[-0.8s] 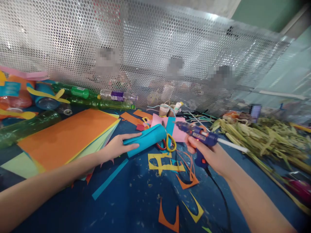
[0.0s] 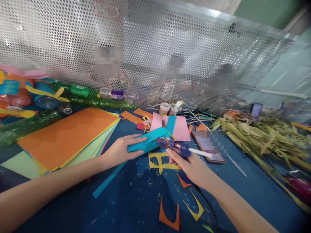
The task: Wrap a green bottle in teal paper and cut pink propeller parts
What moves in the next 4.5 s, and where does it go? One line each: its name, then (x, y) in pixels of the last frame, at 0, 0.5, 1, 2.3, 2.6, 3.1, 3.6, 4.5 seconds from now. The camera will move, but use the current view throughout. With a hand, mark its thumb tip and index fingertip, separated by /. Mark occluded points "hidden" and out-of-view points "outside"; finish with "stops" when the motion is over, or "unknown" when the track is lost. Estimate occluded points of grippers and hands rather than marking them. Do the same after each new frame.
green bottle wrapped in teal paper: (148, 141) (147, 141) (147, 141) (149, 141) (149, 140) (149, 141) (146, 146) (147, 149)
dark blue hot glue gun: (178, 150) (187, 143) (183, 145) (159, 158) (158, 159) (178, 148) (170, 197) (171, 199)
left hand: (142, 152)/(147, 138) (142, 151)/(147, 137) (143, 152)/(147, 138) (138, 153)/(148, 137) (138, 153)/(147, 137) (142, 152)/(146, 138) (135, 151)/(143, 139) (134, 156)/(145, 144)
right hand: (168, 149)/(172, 161) (176, 142)/(183, 157) (173, 145)/(181, 159) (150, 159)/(157, 172) (148, 159)/(153, 172) (170, 148)/(171, 157) (181, 193)/(175, 180) (168, 151)/(162, 141)

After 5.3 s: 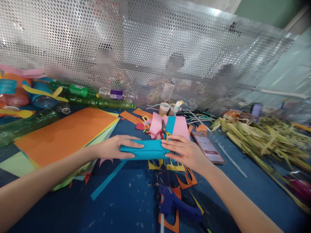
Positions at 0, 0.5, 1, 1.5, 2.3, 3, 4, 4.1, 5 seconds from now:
green bottle wrapped in teal paper: (145, 150) (145, 149) (146, 150) (150, 150) (148, 150) (148, 150) (153, 150) (152, 149) (147, 126)
left hand: (133, 157)/(143, 147) (133, 157)/(143, 146) (134, 159)/(144, 147) (138, 155)/(145, 139) (136, 159)/(142, 149) (136, 161)/(140, 152) (136, 157)/(138, 135) (136, 157)/(137, 134) (138, 109)/(147, 113)
right hand: (168, 155)/(161, 146) (169, 154)/(160, 147) (164, 158)/(157, 146) (163, 155)/(155, 145) (162, 156)/(153, 150) (161, 159)/(152, 152) (177, 144)/(172, 135) (174, 150)/(168, 137) (173, 152)/(166, 134)

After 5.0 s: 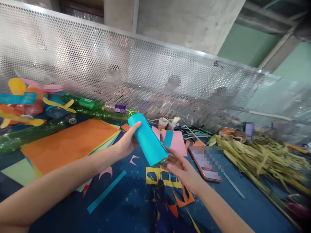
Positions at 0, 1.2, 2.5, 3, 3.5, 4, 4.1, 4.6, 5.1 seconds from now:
green bottle wrapped in teal paper: (147, 139) (148, 142) (156, 149) (159, 148) (159, 145) (157, 147) (157, 147) (150, 130) (137, 129)
left hand: (140, 123)/(148, 127) (156, 145)/(153, 133) (151, 135)/(149, 125) (149, 142)/(153, 134) (145, 138)/(148, 131) (143, 136)/(146, 133) (143, 135)/(146, 133) (137, 129)/(137, 125) (127, 131)/(125, 126)
right hand: (169, 164)/(163, 148) (162, 168)/(164, 146) (165, 162)/(165, 145) (169, 160)/(161, 149) (173, 157)/(172, 144) (171, 158)/(178, 145) (172, 157)/(178, 145) (174, 169)/(177, 168) (179, 232)/(175, 213)

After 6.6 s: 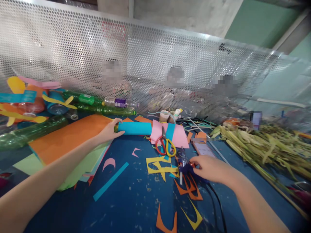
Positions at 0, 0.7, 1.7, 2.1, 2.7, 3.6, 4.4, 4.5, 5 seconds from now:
wide pink paper strip: hidden hidden hidden (155, 143) (151, 179) (153, 186) stops
left hand: (123, 132)/(124, 123) (139, 136)/(142, 132) (155, 142)/(157, 143) (151, 144)/(152, 145) (156, 230)/(167, 215) outside/(164, 204) (156, 232)/(165, 205) stops
right hand: (194, 167)/(190, 165) (168, 154)/(163, 149) (166, 154)/(163, 152) (167, 150)/(164, 149) (166, 153)/(162, 149) (188, 142)/(187, 141) (191, 144)/(188, 143) (188, 144)/(184, 141) (182, 141)/(177, 141)

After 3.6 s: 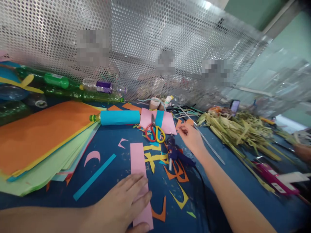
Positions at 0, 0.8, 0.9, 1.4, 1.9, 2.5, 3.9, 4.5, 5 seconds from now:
left hand: (147, 227)/(153, 194) (146, 223)/(154, 195) (145, 223)/(154, 195) (146, 223)/(155, 196) (147, 218)/(154, 194) (145, 217)/(153, 195) (136, 166)/(142, 167) (138, 169)/(144, 173) (139, 168)/(146, 173)
right hand: (179, 129)/(177, 128) (181, 131)/(178, 130) (178, 132)/(174, 129) (172, 129)/(167, 129) (162, 132)/(158, 133) (165, 122)/(166, 119) (143, 158)/(149, 160) stops

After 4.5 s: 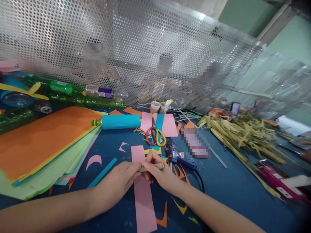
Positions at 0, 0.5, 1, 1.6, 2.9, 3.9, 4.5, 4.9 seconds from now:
wide pink paper strip: (143, 190) (143, 190) (143, 190) (139, 197) (140, 196) stops
slim beige pen: (153, 167) (152, 167) (154, 150) (154, 162) (150, 167) (157, 165) (159, 167) (154, 162)
left hand: (139, 173)/(145, 177) (140, 172)/(146, 176) (132, 167)/(141, 164) (130, 200)/(144, 187) (132, 207)/(143, 188) (131, 207)/(144, 187) (130, 209)/(143, 188) (131, 206)/(144, 188)
right hand: (144, 162)/(150, 166) (144, 162)/(150, 165) (160, 146)/(157, 148) (147, 156)/(153, 163) (142, 163)/(148, 167) (150, 160)/(157, 165) (152, 161)/(159, 166) (146, 156)/(150, 162)

